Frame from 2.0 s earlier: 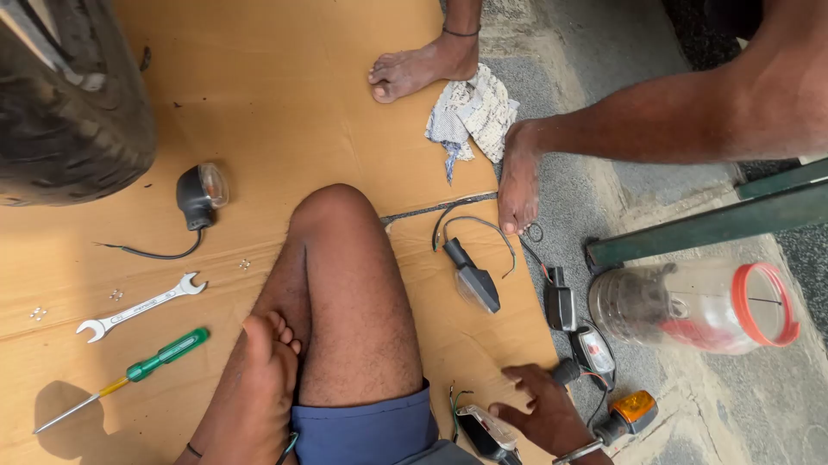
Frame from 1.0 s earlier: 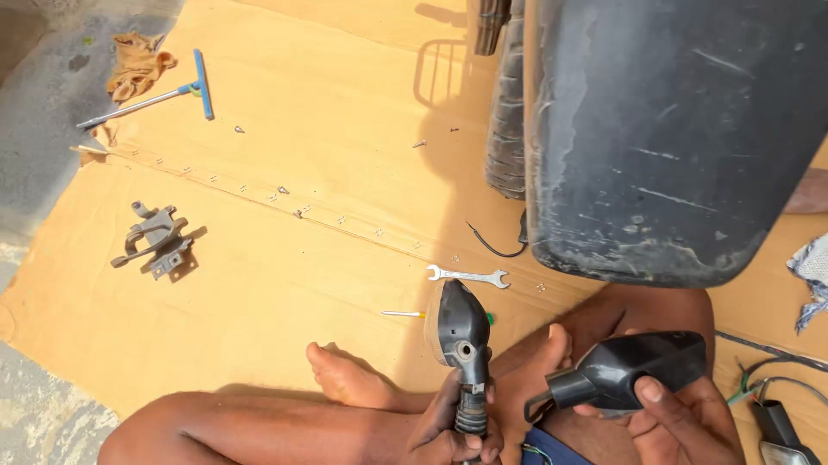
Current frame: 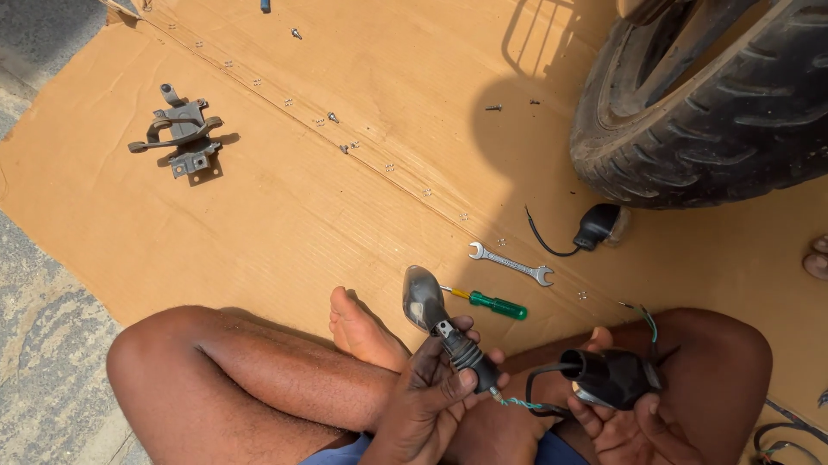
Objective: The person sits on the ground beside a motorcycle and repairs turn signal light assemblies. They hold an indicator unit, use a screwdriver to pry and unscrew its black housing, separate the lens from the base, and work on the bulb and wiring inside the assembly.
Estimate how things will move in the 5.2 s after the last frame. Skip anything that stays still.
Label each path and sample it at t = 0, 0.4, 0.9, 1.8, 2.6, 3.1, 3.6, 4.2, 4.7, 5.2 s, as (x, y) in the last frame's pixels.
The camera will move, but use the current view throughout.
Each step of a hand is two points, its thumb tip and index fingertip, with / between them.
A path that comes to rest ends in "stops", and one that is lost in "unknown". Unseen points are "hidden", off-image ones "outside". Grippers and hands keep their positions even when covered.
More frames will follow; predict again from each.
turn signal with ribbed rubber stalk: (432, 310) (424, 316) (430, 321) (433, 289) (514, 324) (553, 362) (580, 384) (513, 359) (501, 456) outside
black turn signal with clear lens and red-orange bulb: (613, 377) (607, 376) (600, 376) (517, 330) stops
left hand: (471, 372)/(471, 322) (459, 361)/(461, 322) (451, 353)/(466, 328) (459, 383)/(441, 316) (489, 443)/(483, 367) (523, 431)/(491, 394) (528, 463)/(508, 411) (476, 436)/(449, 399) (478, 460)/(478, 426) (471, 454)/(474, 441)
right hand: (651, 398)/(623, 352) (638, 397)/(627, 350) (594, 389)/(630, 365) (495, 367)/(472, 348) (541, 320)/(514, 280) (578, 303)/(553, 305) (601, 320)/(586, 331) (632, 393)/(623, 360) (494, 442)/(495, 411) (507, 444)/(502, 424)

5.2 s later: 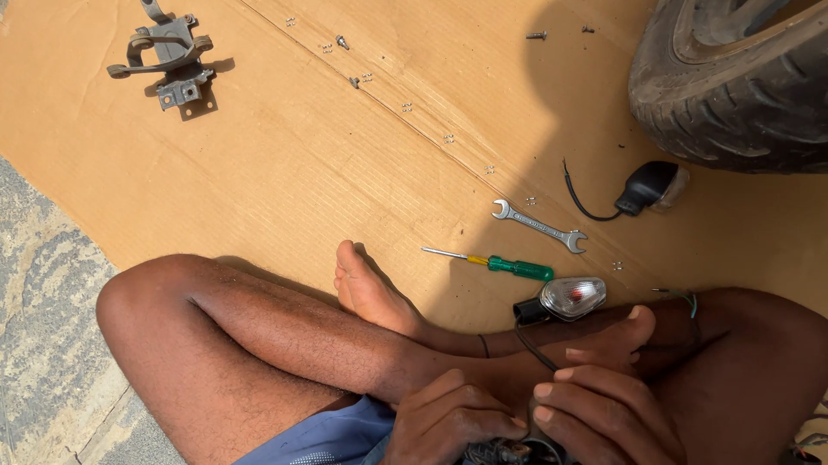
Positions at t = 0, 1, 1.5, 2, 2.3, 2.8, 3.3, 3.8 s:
turn signal with ribbed rubber stalk: (528, 452) (526, 429) (535, 432) (550, 412) (551, 397) (552, 398) (576, 410) (571, 402)
left hand: (502, 436)/(505, 419) (522, 455)/(495, 416) (524, 457)/(500, 419) (511, 457)/(500, 403) (485, 464)/(494, 392) outside/(491, 381) outside/(530, 420) outside/(529, 421)
right hand: (542, 425)/(537, 403) (538, 420)/(534, 387) (548, 431)/(541, 389) (549, 412)/(553, 377) (554, 402)/(557, 364) (547, 400)/(555, 366) (564, 433)/(594, 369) (529, 400)/(587, 355)

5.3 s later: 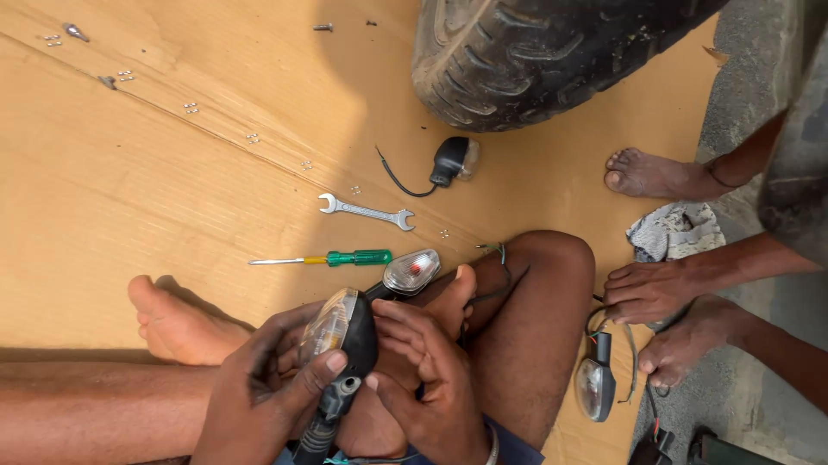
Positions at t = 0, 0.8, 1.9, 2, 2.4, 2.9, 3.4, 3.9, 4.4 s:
turn signal with ribbed rubber stalk: (343, 344) (310, 311) (266, 305) (266, 305) (257, 308) (260, 298) (269, 300) (265, 299) (209, 279)
left hand: (339, 356)/(332, 306) (318, 353)/(281, 285) (209, 311)/(242, 295) (206, 312)/(241, 293) (222, 300)/(249, 292) (216, 298)/(246, 284) (263, 341)/(249, 295) (256, 323)/(250, 303) (178, 289)/(193, 288)
right hand: (370, 381)/(381, 309) (351, 347)/(353, 284) (321, 356)/(322, 304) (324, 354)/(322, 303) (311, 304)/(304, 247) (307, 298)/(301, 258) (299, 309)/(287, 268) (304, 285)/(285, 268) (288, 315)/(282, 278)

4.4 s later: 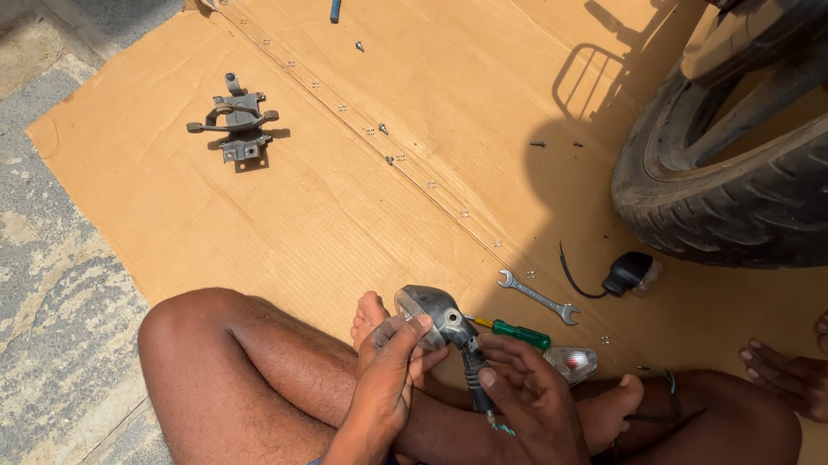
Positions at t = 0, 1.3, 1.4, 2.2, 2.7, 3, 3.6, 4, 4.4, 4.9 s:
turn signal with ribbed rubber stalk: (437, 320) (449, 330) (448, 329) (451, 325) (412, 321) (405, 311) (460, 326) (462, 332) (449, 320) (449, 315)
black turn signal with clear lens and red-orange bulb: (569, 364) (569, 364) (569, 364) (569, 364) (569, 364) (569, 364) (569, 364) (569, 364) (565, 361) (565, 341)
left hand: (420, 319)/(420, 322) (413, 308)/(374, 295) (412, 306)/(375, 297) (408, 302)/(392, 300) (399, 304)/(374, 301) (394, 300)/(387, 299) (440, 318)/(414, 310) (449, 327)/(420, 312) (427, 322)/(411, 311) (450, 319)/(436, 305)
right hand: (485, 374)/(485, 341) (483, 378)/(483, 331) (483, 378)/(481, 326) (530, 406)/(539, 368) outside outside outside (713, 416)/(716, 385) (583, 380)/(561, 347) (562, 372)/(563, 322)

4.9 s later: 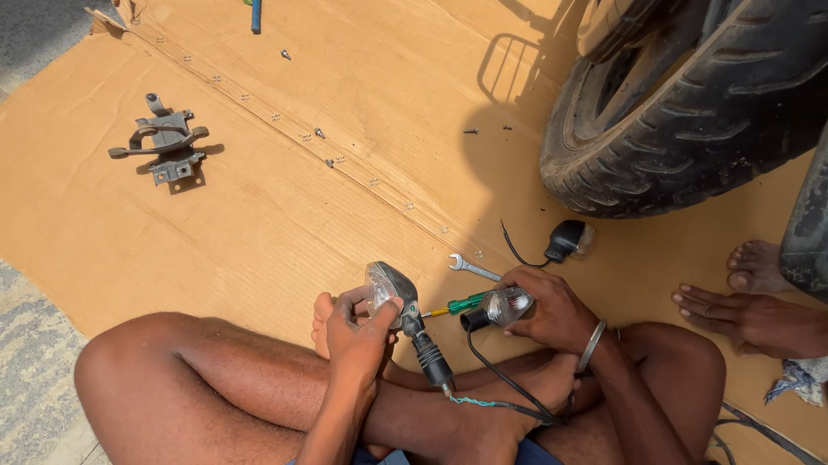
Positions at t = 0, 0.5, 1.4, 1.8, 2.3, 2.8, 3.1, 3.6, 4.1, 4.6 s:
turn signal with ribbed rubber stalk: (395, 300) (407, 290) (380, 327) (379, 324) (365, 322) (369, 312) (371, 308) (362, 314) (371, 327) (374, 335)
black turn signal with clear lens and red-orange bulb: (505, 307) (483, 297) (483, 297) (483, 297) (483, 297) (481, 309) (482, 313) (492, 316) (505, 320) (522, 324)
green-handled screwdriver: (454, 306) (454, 306) (454, 306) (454, 306) (454, 306) (454, 306) (454, 306) (454, 306) (451, 324) (476, 381)
left hand: (395, 302)/(382, 292) (412, 306)/(385, 287) (345, 281)/(391, 298) (326, 288)/(383, 299) (316, 286)/(349, 307) (351, 283)/(361, 289) (373, 290)/(372, 298) (364, 292)/(365, 304) (338, 284)/(375, 295) (344, 291)/(374, 308)
right hand: (507, 337)/(502, 290) (428, 314)/(422, 281) (390, 345)/(397, 309) (370, 350)/(392, 302) (462, 301)/(466, 278) (478, 302)/(492, 283) (482, 298)/(492, 276) (500, 312)/(499, 288) (469, 334)/(470, 320) (494, 390)/(489, 367)

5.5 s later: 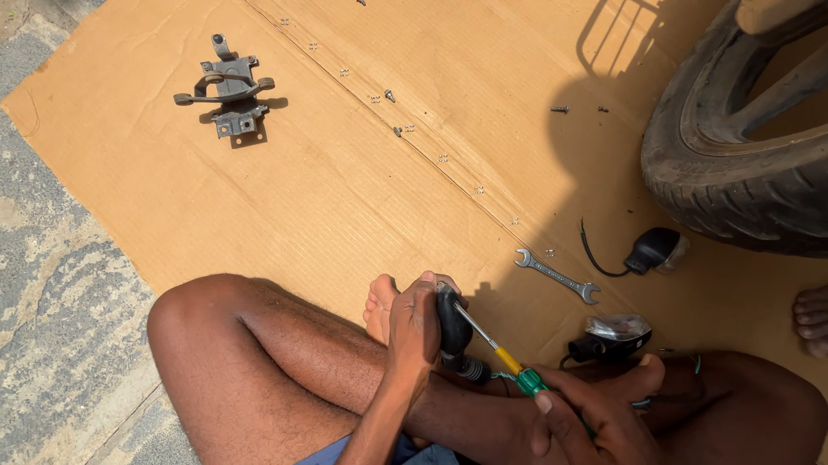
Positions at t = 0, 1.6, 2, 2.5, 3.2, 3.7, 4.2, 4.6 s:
turn signal with ribbed rubber stalk: (453, 323) (464, 340) (467, 339) (466, 340) (465, 340) (477, 342) stops
green-handled screwdriver: (527, 378) (538, 374) (531, 364) (538, 371) (547, 379) (561, 413) (524, 367) (515, 337)
left hand: (422, 275)/(457, 300) (433, 288)/(470, 314) (445, 290)/(472, 318) (441, 287)/(474, 318) (441, 287)/(471, 318) (472, 296)/(471, 322) (465, 294)/(466, 322) (462, 288)/(465, 315)
right hand: (541, 396)/(525, 367) (582, 397)/(576, 407) (600, 430)/(588, 380) unknown

